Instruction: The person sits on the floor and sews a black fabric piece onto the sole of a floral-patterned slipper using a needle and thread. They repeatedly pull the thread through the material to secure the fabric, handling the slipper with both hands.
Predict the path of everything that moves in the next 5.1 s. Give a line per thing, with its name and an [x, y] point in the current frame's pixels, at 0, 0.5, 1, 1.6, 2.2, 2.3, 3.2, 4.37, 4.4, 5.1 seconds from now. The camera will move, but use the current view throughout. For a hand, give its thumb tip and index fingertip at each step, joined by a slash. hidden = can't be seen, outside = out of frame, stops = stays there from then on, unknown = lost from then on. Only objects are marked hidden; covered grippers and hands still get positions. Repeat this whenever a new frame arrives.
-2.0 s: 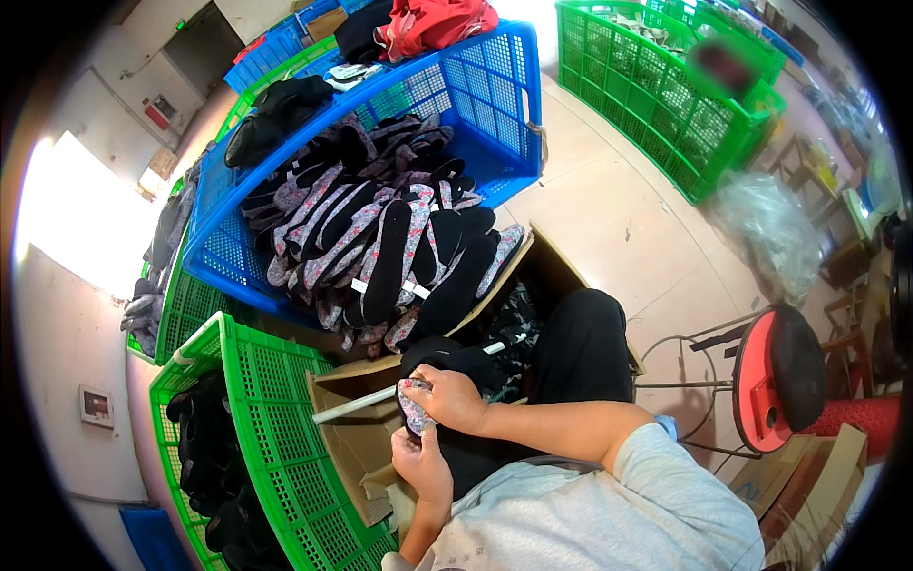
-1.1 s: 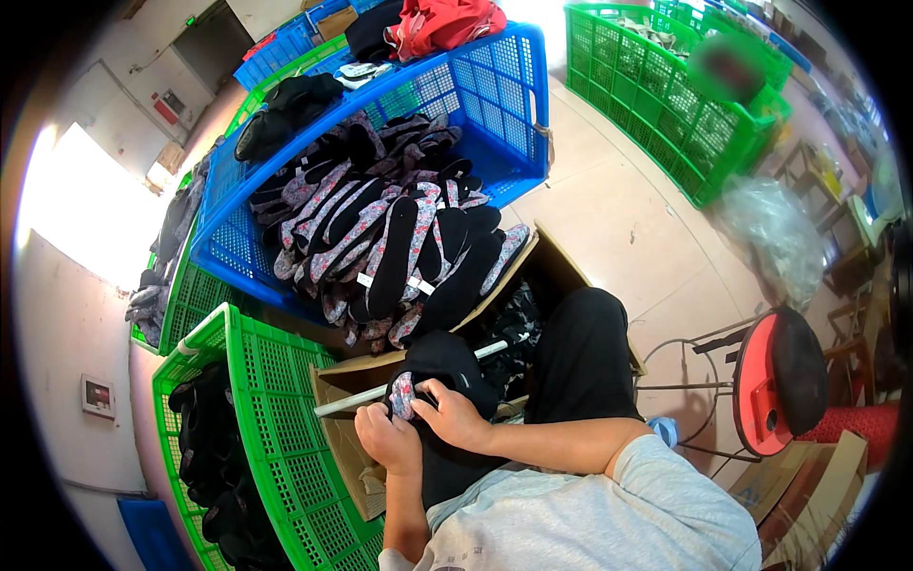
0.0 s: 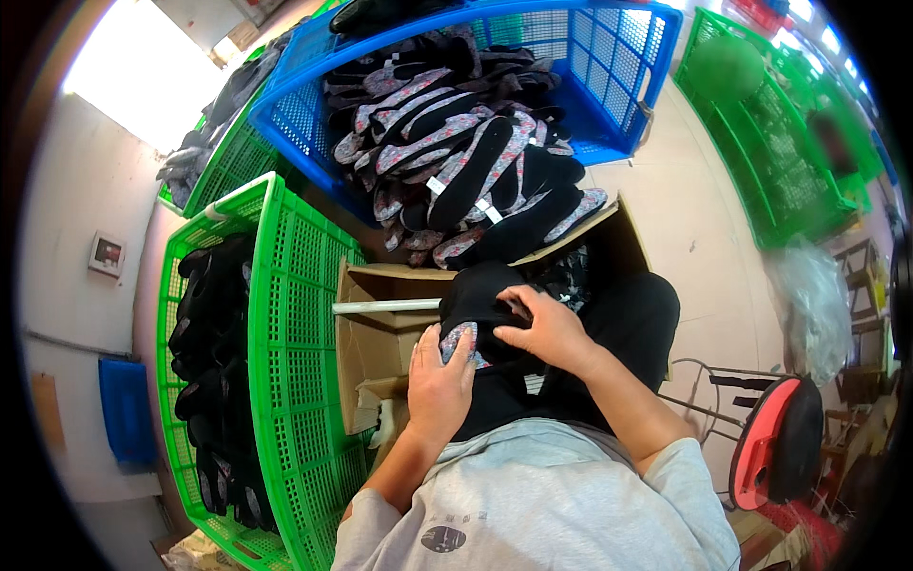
black slipper with floral lining: [482, 343] [479, 334] [475, 323] [480, 319] [463, 336] [464, 334] [486, 340] [487, 360] [489, 360] [503, 368]
small black thread snips: [514, 317] [509, 327] [493, 323] [500, 330] [482, 330] [480, 328] hidden [555, 327] [556, 324] [544, 325]
left hand: [469, 364]/[467, 333] [453, 331]/[451, 315] [445, 296]/[441, 295] [446, 302]/[442, 291] [431, 303]/[425, 299] [433, 303]/[427, 297] [400, 311]/[382, 286] [446, 309]/[443, 309] [450, 310]/[447, 310] [474, 313]/[472, 320]
right hand: [503, 330]/[509, 302] [512, 337]/[504, 323] [500, 332]/[495, 320] [506, 341]/[503, 328] [492, 340]/[487, 330] [489, 338]/[485, 326] [533, 349]/[526, 335] [535, 337]/[529, 333] [535, 330]/[527, 326] [513, 342]/[522, 329]

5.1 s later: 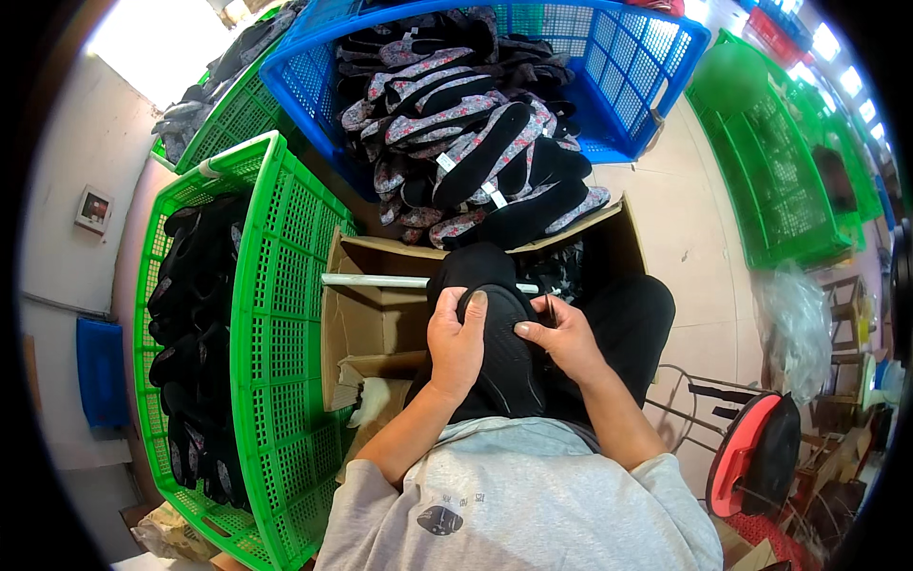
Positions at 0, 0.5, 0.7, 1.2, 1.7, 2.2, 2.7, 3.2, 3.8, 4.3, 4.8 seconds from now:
black slipper with floral lining: [504, 351] [517, 351] [518, 353] [522, 353] [469, 310] [464, 305] [502, 329] [524, 334] [186, 217] hidden hidden
small black thread snips: [549, 311] [549, 294] [549, 294] [548, 289] [558, 310] [567, 329] [604, 301] [616, 305] [595, 309] [589, 314] [565, 322]
left hand: [480, 292]/[476, 299] [496, 294]/[495, 303] [498, 298]/[500, 311] [509, 293]/[503, 312] [367, 269]/[393, 262] [365, 280]/[387, 267] [436, 338]/[438, 311] [466, 346]/[471, 325] [178, 274]/[185, 268] [452, 295]/[455, 291] [444, 203]/[423, 184]
right hand: [517, 326]/[526, 314] [522, 294]/[528, 300] [526, 294]/[529, 305] [525, 289]/[528, 299] [561, 316]/[545, 317] [542, 336]/[546, 323] [604, 308]/[600, 293] [605, 294]/[592, 290] [584, 304]/[577, 298] [574, 317]/[570, 308] [550, 325]/[545, 318]

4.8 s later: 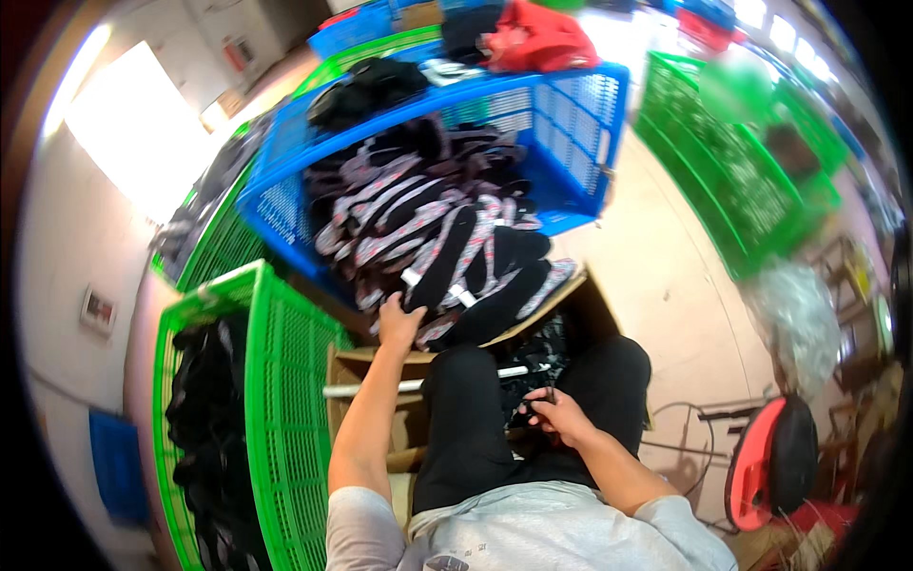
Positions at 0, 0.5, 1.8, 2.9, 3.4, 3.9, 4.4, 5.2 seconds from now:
floral slipper with black sole and white tag: [442, 261] [453, 272] [461, 419] [487, 457] [485, 455] stops
small black thread snips: [548, 398] [532, 405] [530, 417] [528, 431] [526, 428] [528, 419] [545, 402] [548, 413]
left hand: [420, 310]/[399, 295] [418, 321]/[401, 309] [511, 472]/[517, 457] [498, 415]/[498, 416] [503, 409]/[502, 410] [502, 404]/[504, 404] [514, 424]/[511, 423] [508, 414]/[506, 416]
right hand: [534, 404]/[529, 398] [519, 414]/[511, 407] [515, 431]/[506, 417] [529, 448]/[514, 428] [520, 441]/[511, 428] [511, 429]/[514, 425] [526, 406]/[527, 411] [547, 421]/[546, 413]

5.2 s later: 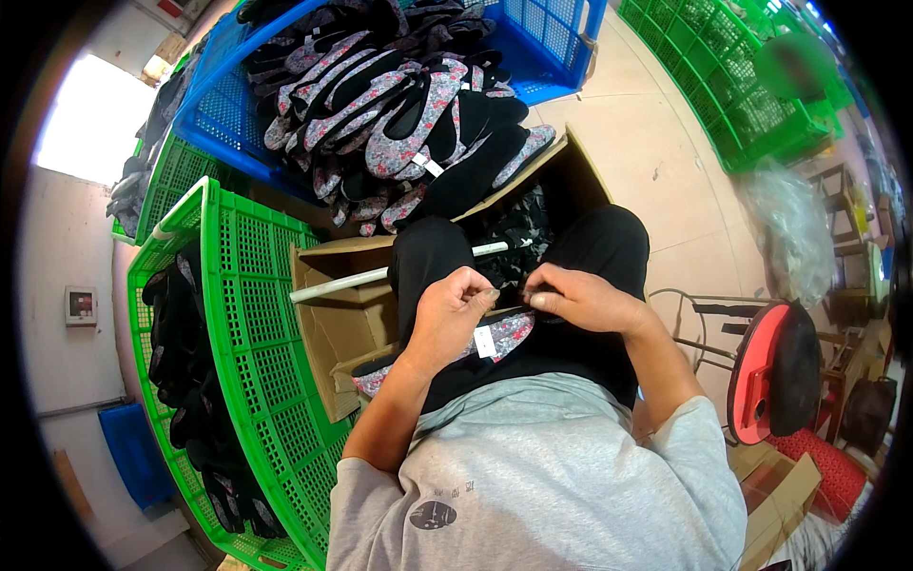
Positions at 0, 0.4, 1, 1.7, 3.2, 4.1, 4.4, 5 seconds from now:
small black thread snips: [536, 291] [508, 311] [508, 303] [542, 304] [526, 310] stops
left hand: [491, 295]/[488, 296] [494, 295]/[490, 296] [488, 288]/[489, 288] [474, 297]/[477, 299] [595, 418]/[619, 406] [599, 409]/[623, 396] stops
right hand: [536, 301]/[534, 291] [519, 326]/[513, 307] [514, 316]/[509, 303] [522, 319]/[515, 315] [506, 331]/[502, 325] stops

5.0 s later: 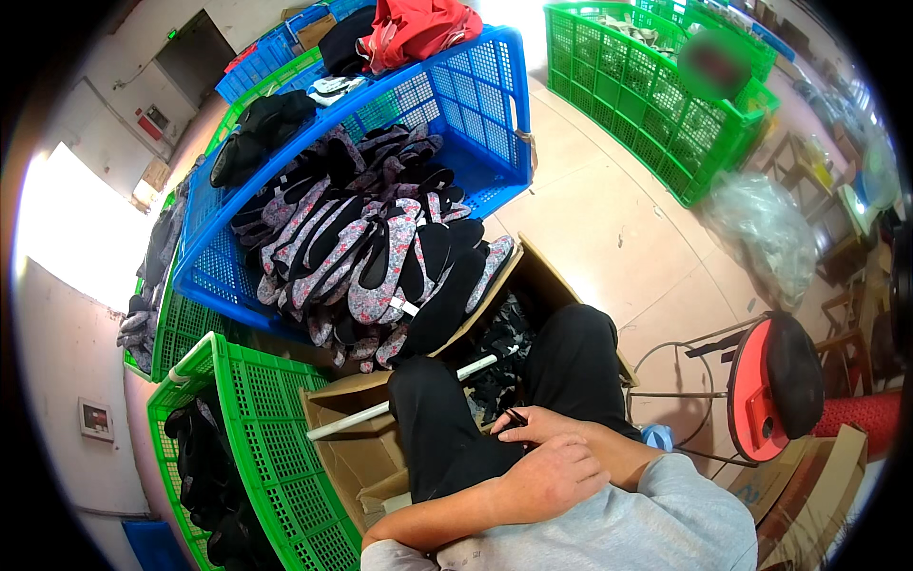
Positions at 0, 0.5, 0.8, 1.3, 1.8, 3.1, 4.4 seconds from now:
floral slipper with black sole and white tag: hidden hidden hidden hidden [473, 463] [474, 476] [450, 484]
small black thread snips: [515, 418] [515, 419] [516, 418] [525, 414] [530, 404] [496, 428] [534, 425]
left hand: [586, 492]/[603, 476] [587, 490]/[607, 476] [587, 490]/[606, 477] [492, 421]/[495, 414] [468, 446]/[462, 430] [473, 428]/[471, 428] [509, 465]/[500, 436]
right hand: [501, 440]/[497, 436] [501, 440]/[497, 436] [501, 439]/[496, 434] [510, 440]/[502, 427] [512, 426]/[505, 415] [500, 438]/[506, 424] [529, 449]/[530, 435]

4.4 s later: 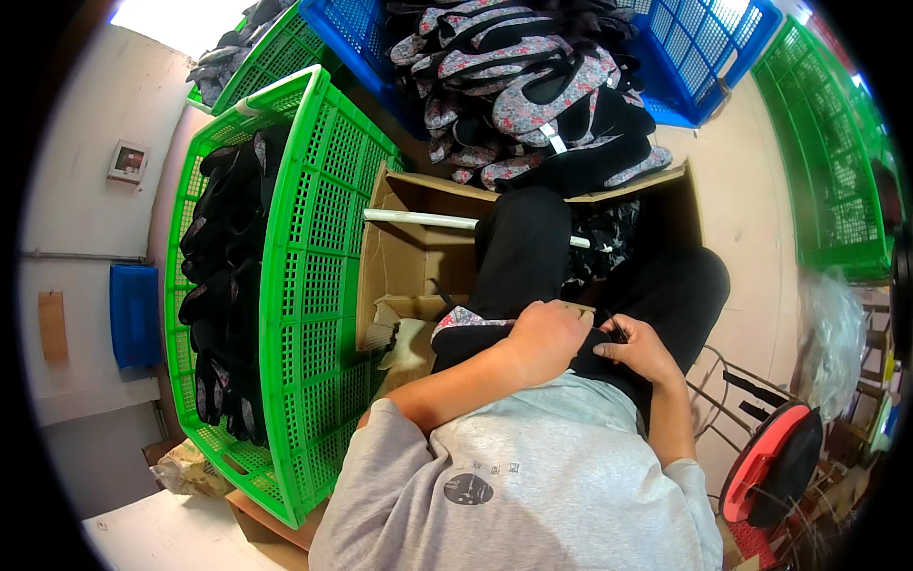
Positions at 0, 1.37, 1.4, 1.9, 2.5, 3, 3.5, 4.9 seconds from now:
floral slipper with black sole and white tag: [499, 340] [501, 292] [495, 291] [533, 315] [532, 321] [494, 324] [488, 324] [521, 318]
small black thread snips: [613, 333] [586, 329] [591, 323] [594, 322] [592, 320] [599, 308] [628, 302] [595, 295]
left hand: [572, 356]/[583, 321] [514, 211]/[532, 199] [520, 210]/[541, 197] [547, 292]/[552, 264] [552, 297]/[565, 286] [574, 293]/[583, 284] [578, 289]/[580, 278] [596, 274]/[591, 275]
right hand: [595, 352]/[603, 340] [559, 337]/[555, 329] [565, 323]/[561, 314] [578, 328]/[579, 308] [564, 322]/[573, 311] [565, 317]/[573, 312] [600, 297]/[597, 297] [594, 302]/[591, 307]

